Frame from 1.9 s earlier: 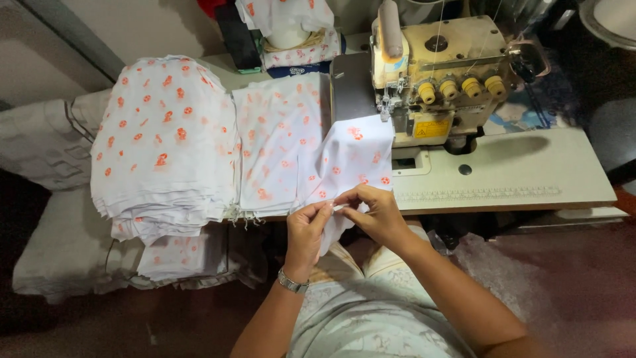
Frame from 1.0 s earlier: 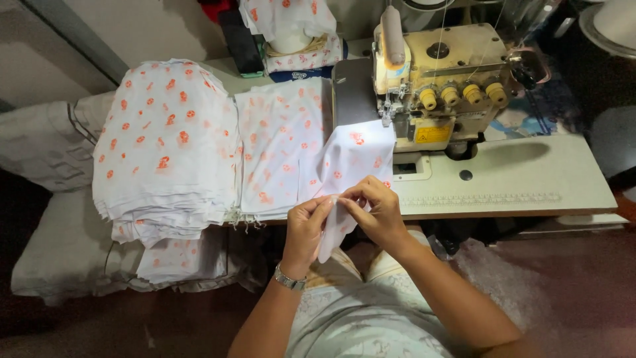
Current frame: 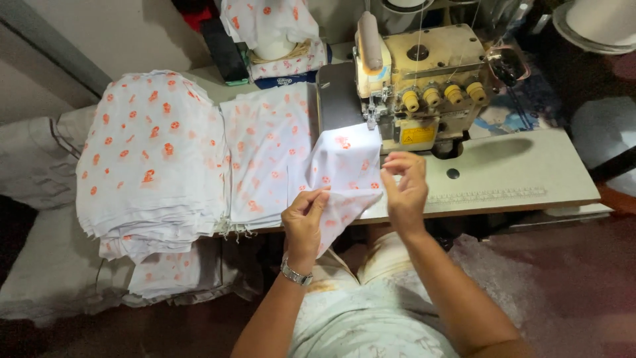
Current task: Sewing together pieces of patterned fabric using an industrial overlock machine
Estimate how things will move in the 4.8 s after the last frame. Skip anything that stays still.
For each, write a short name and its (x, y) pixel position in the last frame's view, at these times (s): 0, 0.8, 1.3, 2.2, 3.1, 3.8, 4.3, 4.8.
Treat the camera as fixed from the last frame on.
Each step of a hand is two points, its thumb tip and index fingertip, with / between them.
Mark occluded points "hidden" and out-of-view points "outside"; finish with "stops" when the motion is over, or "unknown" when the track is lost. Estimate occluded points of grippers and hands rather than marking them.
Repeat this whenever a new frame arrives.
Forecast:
white fabric piece with orange print: (342, 179) (346, 198) (348, 202) (348, 202) (348, 200) (354, 176) (354, 169) (358, 169)
left hand: (327, 193)/(327, 189) (395, 291)/(387, 294) (395, 290)/(385, 293) (391, 288)/(381, 292) (388, 296)/(383, 298) (333, 181)/(336, 181) (344, 144)/(341, 147) (353, 140)/(354, 137)
right hand: (381, 170)/(386, 166) (378, 197)/(388, 185) (377, 205)/(383, 206) (385, 219)/(387, 220) (391, 219)/(392, 221) (386, 217)/(384, 216) (375, 218)/(374, 218) (380, 220)/(380, 221)

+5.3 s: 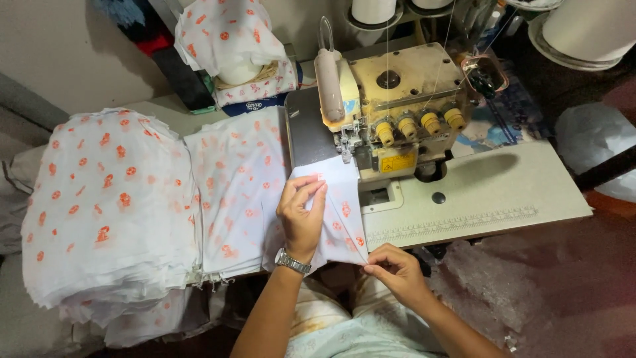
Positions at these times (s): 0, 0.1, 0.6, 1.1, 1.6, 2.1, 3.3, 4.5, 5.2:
white fabric piece with orange print: (335, 214) (335, 213) (336, 212) (336, 205) (336, 195) (335, 182) (321, 157) (309, 148) (294, 163)
left hand: (322, 185)/(323, 182) (322, 185)/(322, 182) (322, 182)/(323, 179) (322, 174)/(325, 173) (323, 165)/(318, 168) (324, 166)/(320, 154) (312, 151)/(307, 133) (295, 132)/(286, 121) (274, 147)/(261, 137)
right hand: (365, 267)/(366, 269) (364, 268)/(365, 270) (365, 271)/(366, 272) (364, 262)/(364, 262) (362, 248)/(361, 247) (357, 227)/(360, 224) (352, 183)/(355, 180) (356, 222)/(356, 211) (357, 223)/(354, 216)

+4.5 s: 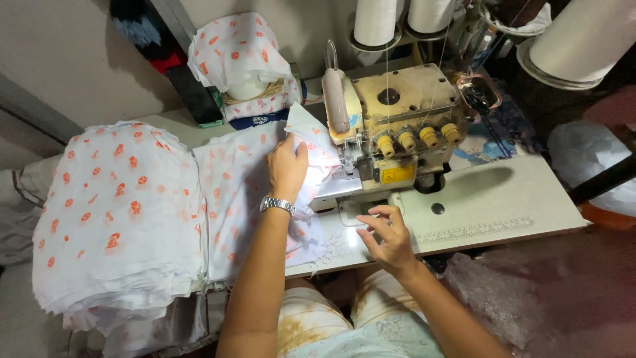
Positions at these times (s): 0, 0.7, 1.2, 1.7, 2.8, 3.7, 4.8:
white fabric piece with orange print: (314, 159) (298, 174) (311, 218) (347, 226) (336, 283) (317, 243) (331, 250)
left hand: (301, 144)/(292, 133) (280, 158)/(267, 149) (286, 216)/(288, 209) (333, 241)/(327, 242) (327, 237)/(345, 226) (249, 191)/(251, 180) (338, 183)/(344, 183)
right hand: (360, 229)/(359, 218) (360, 230)/(357, 223) (342, 217)/(339, 193) (376, 186)/(374, 182) (327, 247)/(326, 207) (352, 189)/(350, 184) (343, 206)/(349, 201)

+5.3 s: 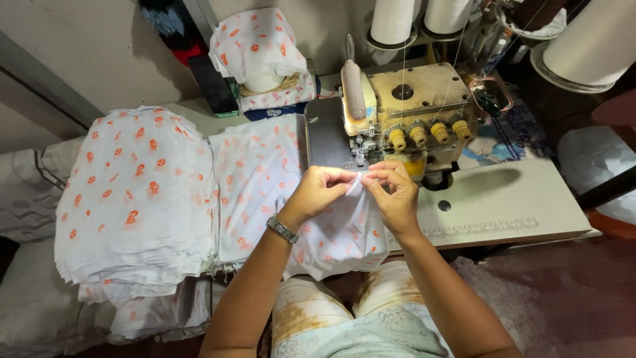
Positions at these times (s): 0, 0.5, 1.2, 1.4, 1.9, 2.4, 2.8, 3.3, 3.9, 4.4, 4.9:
left hand: (350, 189)/(360, 179) (354, 188)/(359, 183) (339, 188)/(335, 184) (336, 189)/(343, 190) (345, 197)/(343, 191) (349, 196)/(343, 193) (347, 195)/(346, 189) (351, 188)/(350, 182) (352, 184)/(346, 181) (360, 187)/(361, 175) (347, 176)/(349, 180)
right hand: (362, 179)/(366, 176) (352, 186)/(358, 175) (363, 180)/(375, 182) (359, 182)/(372, 181) (361, 180)/(375, 181) (359, 181)/(373, 182) (357, 181)/(373, 182) (354, 184)/(367, 180) (358, 184)/(365, 181) (362, 184)/(372, 182) (358, 208)/(358, 205)

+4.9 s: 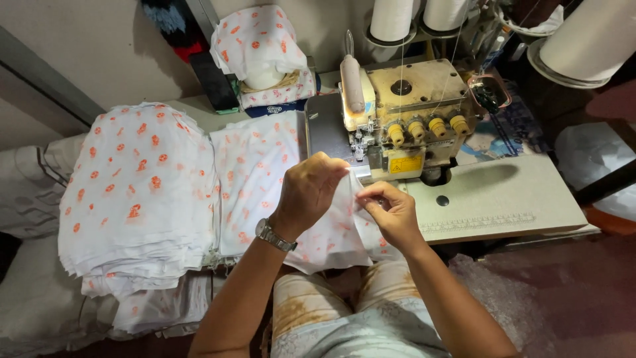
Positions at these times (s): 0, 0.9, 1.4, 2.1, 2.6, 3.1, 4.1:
white fabric piece with orange print: (336, 229) (336, 229) (332, 225) (333, 215) (350, 218) (331, 226) (334, 211)
left hand: (345, 168)/(346, 172) (329, 161)/(329, 157) (348, 154)/(347, 152) (330, 143)/(330, 147) (297, 171)/(299, 174) (292, 151)/(300, 144) (340, 149)/(343, 148)
right hand: (356, 201)/(356, 198) (374, 275)/(377, 275) (358, 232)/(364, 218) (349, 231)/(356, 234) (393, 240)/(404, 243) (381, 254)/(390, 261) (352, 187)/(363, 184)

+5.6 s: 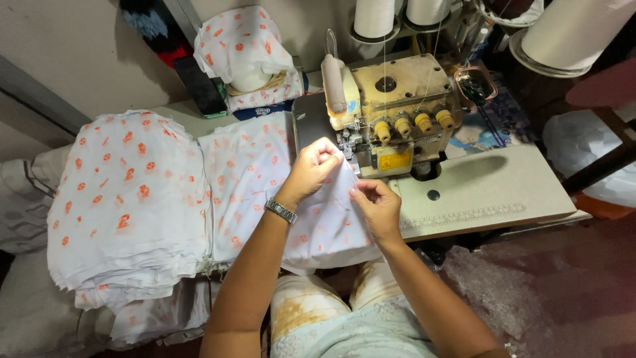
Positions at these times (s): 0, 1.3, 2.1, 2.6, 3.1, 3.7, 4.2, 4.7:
white fabric piece with orange print: (330, 221) (331, 219) (332, 219) (333, 223) (313, 216) (309, 209) (308, 208) (324, 213)
left hand: (342, 158)/(343, 159) (341, 150)/(342, 151) (339, 154)/(335, 157) (345, 162)/(341, 163) (354, 182)/(346, 167) (364, 178)/(359, 157) (359, 178)/(356, 153) (294, 224)/(283, 221)
right hand: (350, 191)/(356, 184) (362, 208)/(367, 204) (362, 221)/(367, 214) (356, 231)/(361, 226) (355, 235)/(361, 230) (365, 224)/(371, 218) (362, 224)/(368, 218) (350, 241)/(352, 236)

